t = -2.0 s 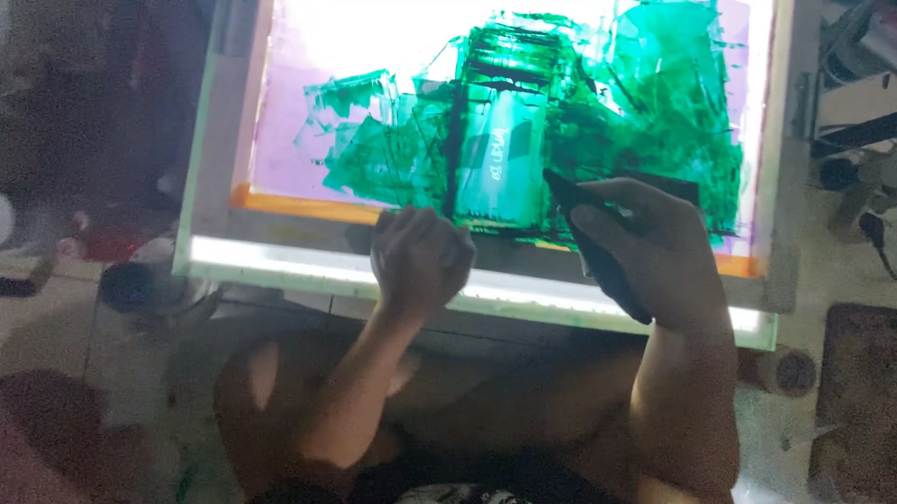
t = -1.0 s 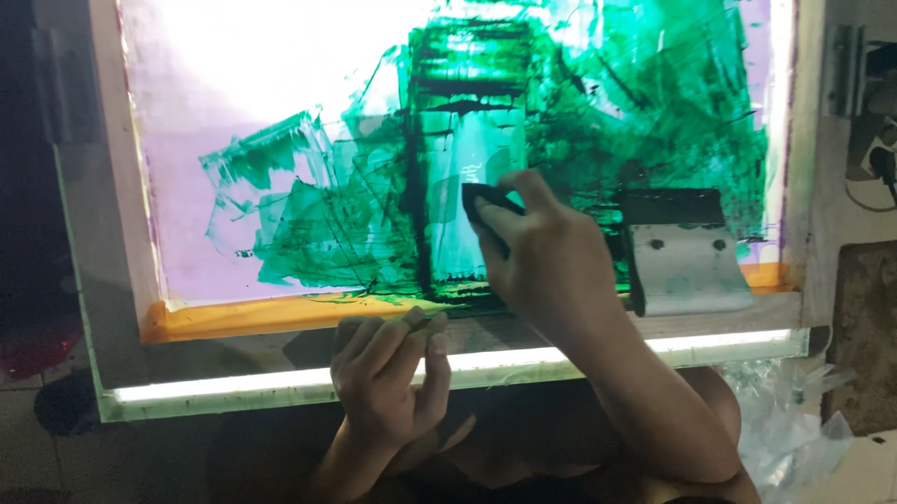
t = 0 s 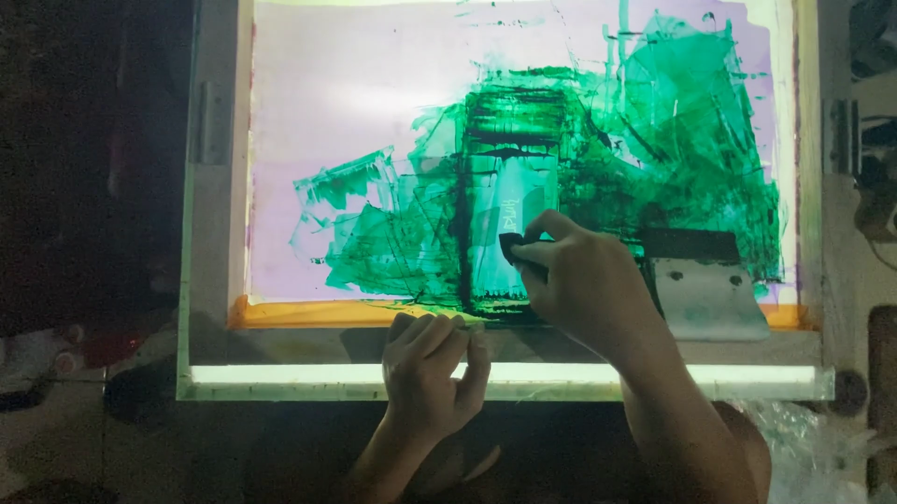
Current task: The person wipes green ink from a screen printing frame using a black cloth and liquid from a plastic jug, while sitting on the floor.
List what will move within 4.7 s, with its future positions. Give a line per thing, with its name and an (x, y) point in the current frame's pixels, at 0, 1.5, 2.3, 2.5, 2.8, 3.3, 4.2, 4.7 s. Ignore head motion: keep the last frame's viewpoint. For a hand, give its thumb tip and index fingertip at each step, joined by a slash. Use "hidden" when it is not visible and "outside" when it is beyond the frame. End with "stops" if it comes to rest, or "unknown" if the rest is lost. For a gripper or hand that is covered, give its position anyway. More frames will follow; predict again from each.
black cloth: (514, 248) (513, 207) (504, 236) (512, 206) (511, 225) (510, 242) (511, 226) (513, 252)
left hand: (478, 337)/(461, 361) (480, 335)/(466, 349) (479, 336)/(475, 332) (481, 330)/(467, 348) (482, 333)/(468, 352) (475, 332)/(461, 353) (477, 343)/(465, 356) (472, 336)/(456, 363)
right hand: (514, 269)/(517, 251) (511, 225)/(512, 208) (519, 253)/(500, 236) (520, 224)/(508, 206) (525, 241)/(505, 228) (528, 262)/(505, 243) (523, 238)/(513, 225) (529, 264)/(513, 254)

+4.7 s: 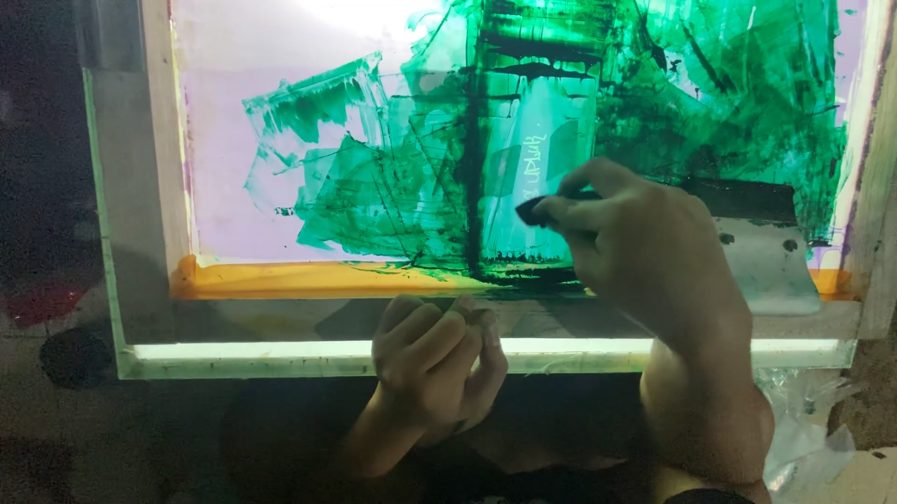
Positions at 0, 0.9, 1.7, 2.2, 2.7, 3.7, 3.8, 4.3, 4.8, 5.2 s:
black cloth: (535, 210) (551, 198) (522, 205) (526, 184) (523, 191) (535, 216) (550, 213) (520, 222) (534, 204) (521, 218)
left hand: (491, 324)/(469, 354) (490, 328)/(478, 336) (495, 328)/(474, 349) (504, 323)/(483, 340) (500, 330)/(486, 345) (495, 327)/(475, 351) (493, 325)/(476, 352) (491, 326)/(474, 354) (491, 325)/(475, 357) (492, 329)/(471, 362)
right hand: (555, 226)/(534, 212) (572, 214)/(555, 199) (539, 222)/(511, 209) (534, 204)/(515, 181) (542, 208)/(514, 191) (540, 222)/(515, 214) (568, 219)/(545, 210) (541, 229)/(503, 230) (541, 211)/(520, 206) (538, 232)/(504, 216)

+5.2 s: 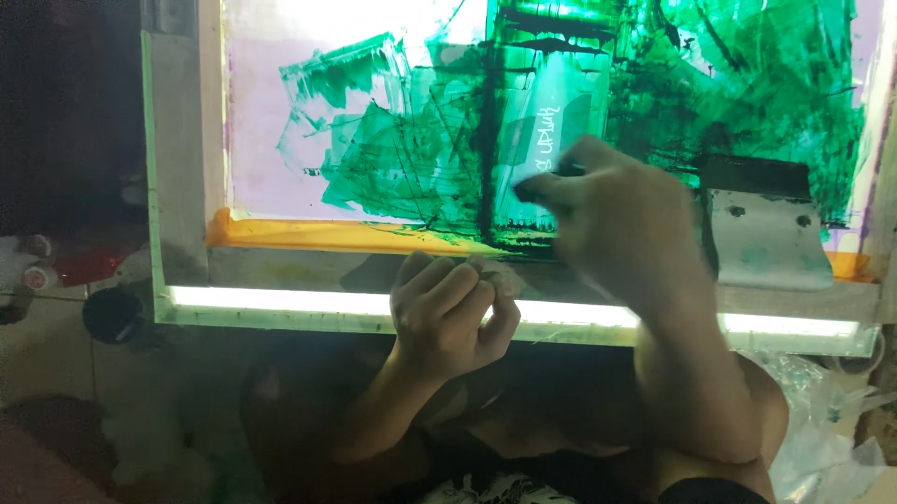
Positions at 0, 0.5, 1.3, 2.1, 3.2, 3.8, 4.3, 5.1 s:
black cloth: (533, 186) (531, 172) (559, 165) (649, 310) (105, 500) outside (884, 443) (698, 235)
translucent plastic Unisol jug: (140, 442) (140, 442) (140, 442) (140, 442) (154, 449) outside (735, 431) (675, 331)
left hand: (500, 281)/(478, 313) (500, 281)/(479, 310) (500, 280)/(481, 310) outside (188, 445)/(107, 467) outside (744, 419)/(691, 311) (656, 368)/(669, 313)
right hand: (549, 199)/(516, 185) (544, 183)/(524, 176) (569, 170)/(559, 164) (639, 275)/(592, 207) outside outside (750, 430)/outside (616, 282)/(653, 180)

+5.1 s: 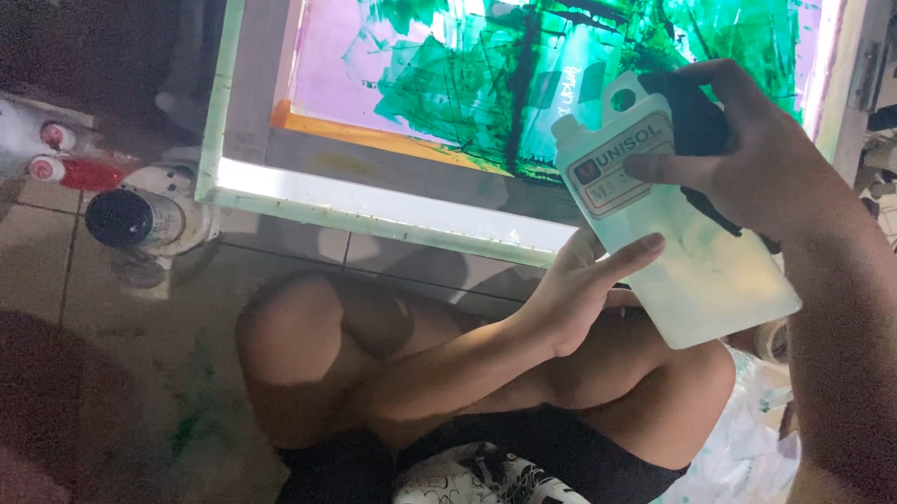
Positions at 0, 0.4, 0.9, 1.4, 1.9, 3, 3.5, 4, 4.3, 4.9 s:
black cloth: (697, 129) (685, 117) (706, 132) (744, 158) (783, 127) (753, 64) (780, 144) (521, 238) (205, 356) (103, 364)
translucent plastic Unisol jug: (669, 221) (659, 207) (670, 220) (703, 240) (728, 212) (694, 126) (668, 179) (417, 226) (83, 395) (91, 378)
left hand: (655, 242)/(661, 217) (645, 232)/(651, 212) (654, 252)/(655, 220) (684, 269)/(695, 242) (707, 237)/(716, 219) (662, 150)/(678, 144) (676, 203)/(681, 152) (396, 329)/(304, 254) (175, 393)/(33, 392) (141, 367)/(93, 388)
right hand: (630, 169)/(664, 92) (619, 154)/(643, 77) (634, 172)/(672, 95) (675, 185)/(712, 118) (699, 151)/(755, 99) (668, 50)/(701, 18) (701, 118)/(791, 52) (545, 195)/(527, 228) (167, 362)/(195, 276) (81, 382)/(77, 343)

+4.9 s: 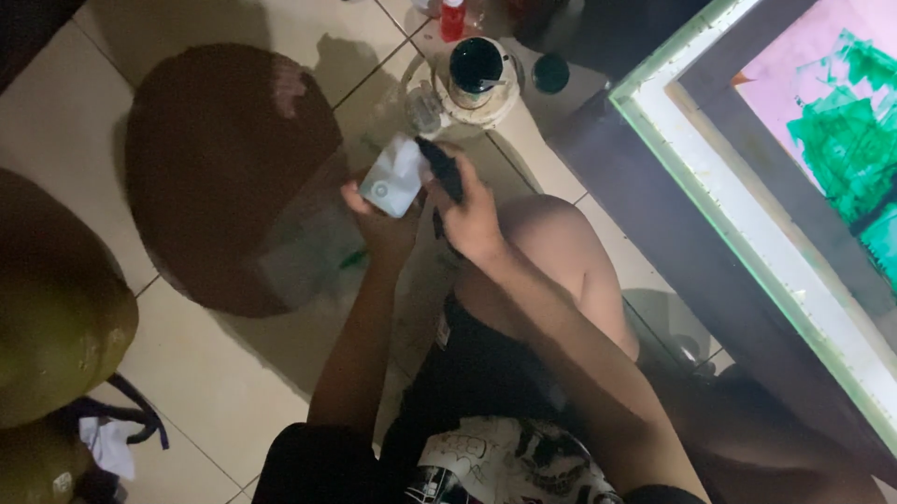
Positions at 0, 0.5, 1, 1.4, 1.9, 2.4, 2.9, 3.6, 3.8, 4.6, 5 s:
black cloth: (443, 174) (596, 245) outside outside outside outside (891, 229) (889, 242) (893, 224) outside (890, 230)
left hand: (425, 194)/(370, 183) (539, 250)/(526, 247) (894, 363)/(878, 352) (856, 307)/(854, 307) (842, 311)/(842, 303) stops
right hand: (427, 175)/(435, 145) (623, 201)/(614, 177) outside outside outside outside outside/(893, 232) (895, 267)/(882, 240) outside/(894, 223) outside outside/(896, 222)

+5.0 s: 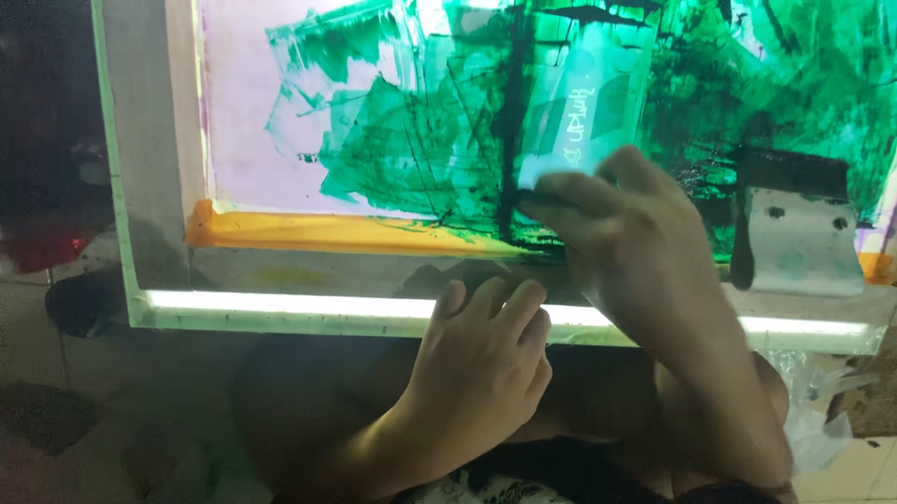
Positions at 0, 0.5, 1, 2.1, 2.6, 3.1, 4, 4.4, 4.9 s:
black cloth: (530, 202) (549, 148) (590, 181) (569, 164) (567, 188) (558, 175) (585, 207) (578, 198) (588, 207)
right hand: (571, 198)/(528, 189) (585, 176)/(545, 166) (606, 201)/(569, 181) (587, 165)/(558, 157) (601, 187)/(563, 176) (602, 174)/(558, 156) (601, 235)/(567, 219) (583, 225)/(562, 203) (617, 208)/(585, 187)

